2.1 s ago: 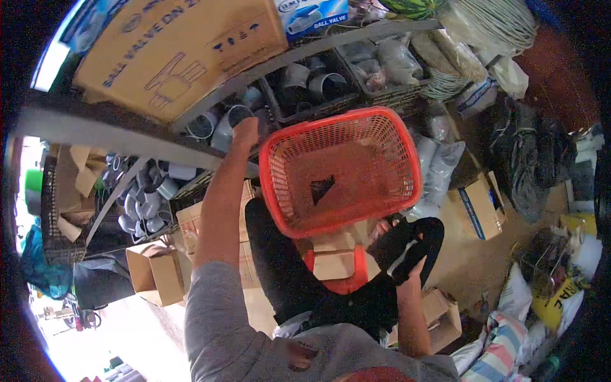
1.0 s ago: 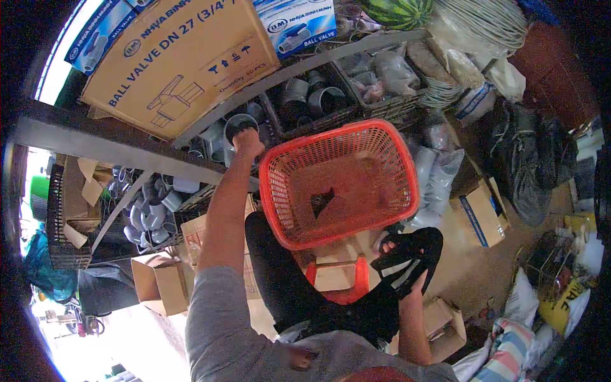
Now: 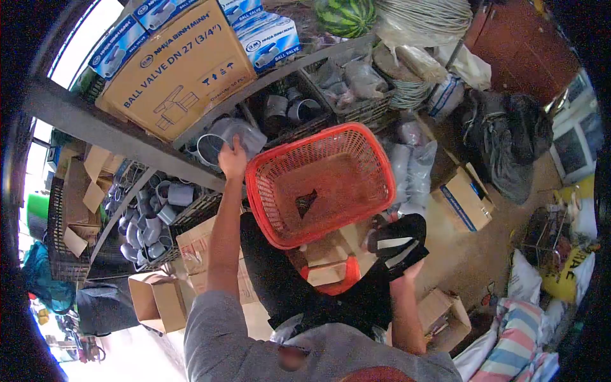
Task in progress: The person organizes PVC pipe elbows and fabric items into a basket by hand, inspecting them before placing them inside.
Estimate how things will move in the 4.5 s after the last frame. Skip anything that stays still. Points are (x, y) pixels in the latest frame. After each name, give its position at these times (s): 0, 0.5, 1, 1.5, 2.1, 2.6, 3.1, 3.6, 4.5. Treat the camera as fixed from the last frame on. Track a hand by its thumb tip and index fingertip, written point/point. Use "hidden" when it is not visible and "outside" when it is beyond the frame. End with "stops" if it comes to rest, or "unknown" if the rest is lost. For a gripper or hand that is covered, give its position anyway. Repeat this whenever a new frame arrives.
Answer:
large gray PVC pipe elbow: (232, 137) (259, 152) (312, 205) (354, 215) (346, 217) (294, 231) (282, 234) (313, 238) (307, 224)
black cloth with white stripe: (398, 244) (384, 249) (359, 212) (340, 230) (351, 237) (330, 239) (322, 204) (338, 192) (340, 237)
left hand: (238, 137)/(233, 147) (254, 170)/(253, 164) (310, 239)/(309, 216) (294, 246)/(307, 217) (282, 242)/(302, 211) (286, 252)/(296, 222) (278, 258)/(283, 227) (302, 271)/(293, 251) (287, 248)/(285, 237)
right hand: (423, 238)/(407, 220) (413, 242)/(393, 221) (381, 209)/(390, 177) (304, 257)/(290, 220) (309, 259)/(302, 227) (333, 240)/(328, 205) (287, 228)/(271, 203) (327, 185)/(312, 180) (340, 246)/(356, 216)

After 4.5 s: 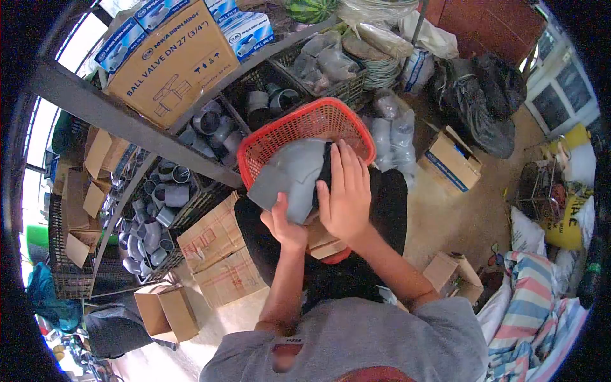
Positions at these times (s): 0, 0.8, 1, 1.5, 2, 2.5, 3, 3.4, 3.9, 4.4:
large gray PVC pipe elbow: (298, 175) (304, 181) (295, 186) (297, 210) (283, 178) (254, 152) (270, 180) (267, 196) (292, 216) (318, 206)
black cloth with white stripe: (327, 167) (356, 180) (329, 190) (308, 184) (305, 177) (320, 151) (313, 156) (294, 215) (328, 185) (352, 178)
left hand: (282, 199)/(280, 190) (255, 158)/(250, 141) (255, 160)/(276, 149) (258, 198)/(264, 161) (290, 183)/(236, 152) (237, 171)/(211, 149) (209, 192)/(228, 162) (228, 191)/(253, 161) (238, 204)/(259, 163) (326, 221)/(285, 174)
right hand: (329, 176)/(338, 146) (350, 151)/(329, 149) (339, 182)/(327, 155) (300, 167)/(282, 143) (302, 203)/(309, 168) (275, 175)/(263, 135) (326, 148)/(306, 146) (305, 240)/(291, 191) (331, 171)/(307, 160) (363, 191)/(341, 179)

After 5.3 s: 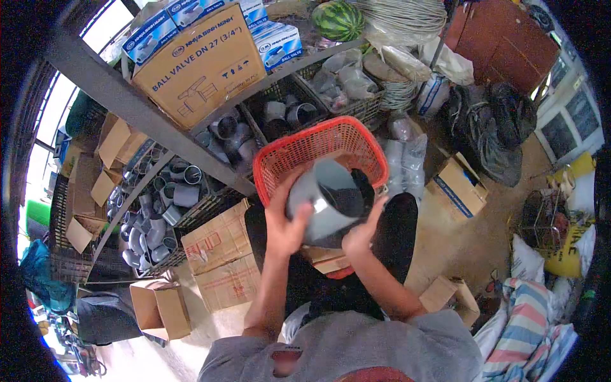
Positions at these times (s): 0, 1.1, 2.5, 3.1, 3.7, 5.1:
large gray PVC pipe elbow: (325, 205) (338, 231) (311, 230) (323, 206) (345, 214) (372, 219)
black cloth with white stripe: (363, 191) (373, 199) hidden (354, 212) (303, 198) (313, 215)
left hand: (314, 204)/(295, 172) (316, 242)/(306, 198) (265, 224)/(277, 191) (310, 198)/(293, 177) (310, 188)/(331, 191) (315, 208)/(312, 201)
right hand: (386, 197)/(368, 179) (387, 181)/(353, 180) (328, 242)/(311, 223) (325, 234)/(350, 173) (360, 227)/(366, 191) (403, 212)/(380, 196)

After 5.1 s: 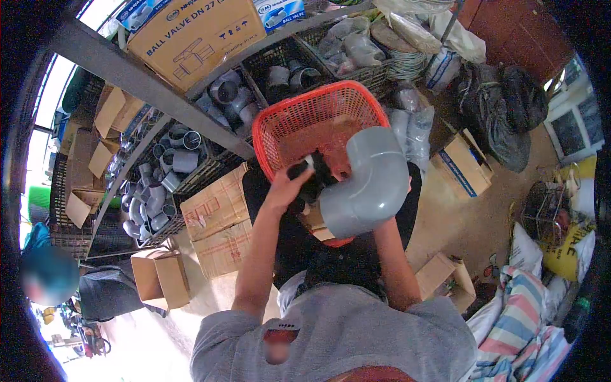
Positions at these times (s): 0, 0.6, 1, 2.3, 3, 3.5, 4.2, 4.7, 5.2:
large gray PVC pipe elbow: (372, 186) (354, 188) (357, 187) (359, 178) (349, 182) (363, 143) (348, 156) (356, 175) (367, 155)
black cloth with white stripe: (311, 178) (330, 162) (334, 160) (348, 151) (360, 135) (343, 165) (315, 168) (326, 150) (325, 142)
left hand: (313, 170)/(311, 163) (333, 182)/(325, 138) (340, 174)/(341, 145) (356, 180)/(365, 158) (365, 145)/(380, 128) (358, 200)/(366, 176) (302, 161)/(314, 140) (328, 172)/(320, 133) (326, 146)/(329, 126)
right hand: (405, 181)/(382, 162) (394, 177)/(358, 163) (394, 174)/(364, 161) (381, 172)/(356, 161) (391, 171)/(364, 157) (383, 154)/(365, 146) (346, 178)/(387, 145) (345, 198)/(362, 153) (353, 176)/(380, 148)

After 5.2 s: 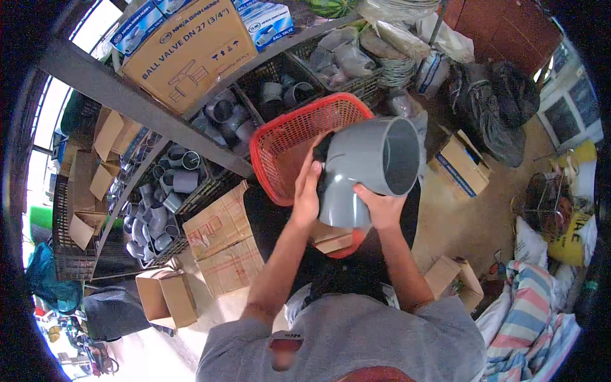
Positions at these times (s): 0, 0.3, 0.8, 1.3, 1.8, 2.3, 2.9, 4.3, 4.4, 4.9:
large gray PVC pipe elbow: (363, 167) (354, 168) (337, 186) (350, 168) (355, 157) (358, 154) (300, 143) (358, 162) (354, 159) (338, 167)
black cloth with white stripe: (321, 158) (309, 180) (302, 159) (312, 191) (324, 220) (339, 208) (325, 227) hidden hidden (329, 200)
left hand: (322, 162)/(324, 141) (307, 183)/(313, 173) (293, 161)/(314, 156) (308, 187)/(300, 167) (301, 213)/(319, 203) (369, 221)/(358, 186) (298, 191)/(315, 171) (359, 234)/(359, 219) (346, 223)/(349, 205) (339, 231)/(342, 210)
right hand: (350, 189)/(375, 159) (335, 191)/(368, 153) (325, 207)/(363, 157) (328, 188)/(369, 149) (361, 158)/(378, 150) (360, 158)/(377, 151) (329, 198)/(375, 137) (383, 183)/(363, 161) (382, 173)/(359, 153) (363, 150)/(343, 148)

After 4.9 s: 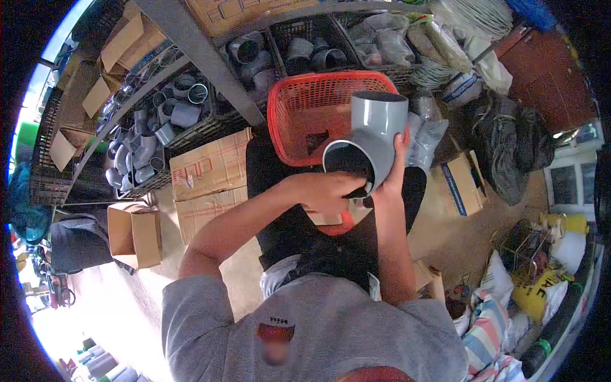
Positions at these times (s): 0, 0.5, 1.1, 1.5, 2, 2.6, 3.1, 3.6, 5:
large gray PVC pipe elbow: (370, 143) (363, 142) (362, 145) (368, 154) (410, 165) (405, 167) (377, 162) (369, 190) (354, 145)
black cloth with white stripe: (351, 174) (349, 170) (366, 153) (377, 141) (424, 157) (423, 174) (315, 232) (344, 180) (356, 205)
left hand: (354, 210)/(361, 189) (350, 187)/(361, 177) (367, 169)/(370, 161) (378, 192)/(391, 174) (393, 215)/(402, 200) (411, 214)/(410, 191) (309, 247)/(310, 228) (320, 186)/(325, 178) (356, 189)/(359, 174)
right hand: (404, 136)/(380, 127) (389, 135)/(371, 132) (390, 157)/(372, 142) (390, 185)/(403, 147) (433, 196)/(416, 161) (410, 208)/(410, 151) (387, 200)/(410, 150) (389, 193)/(384, 156) (397, 153)/(384, 139)

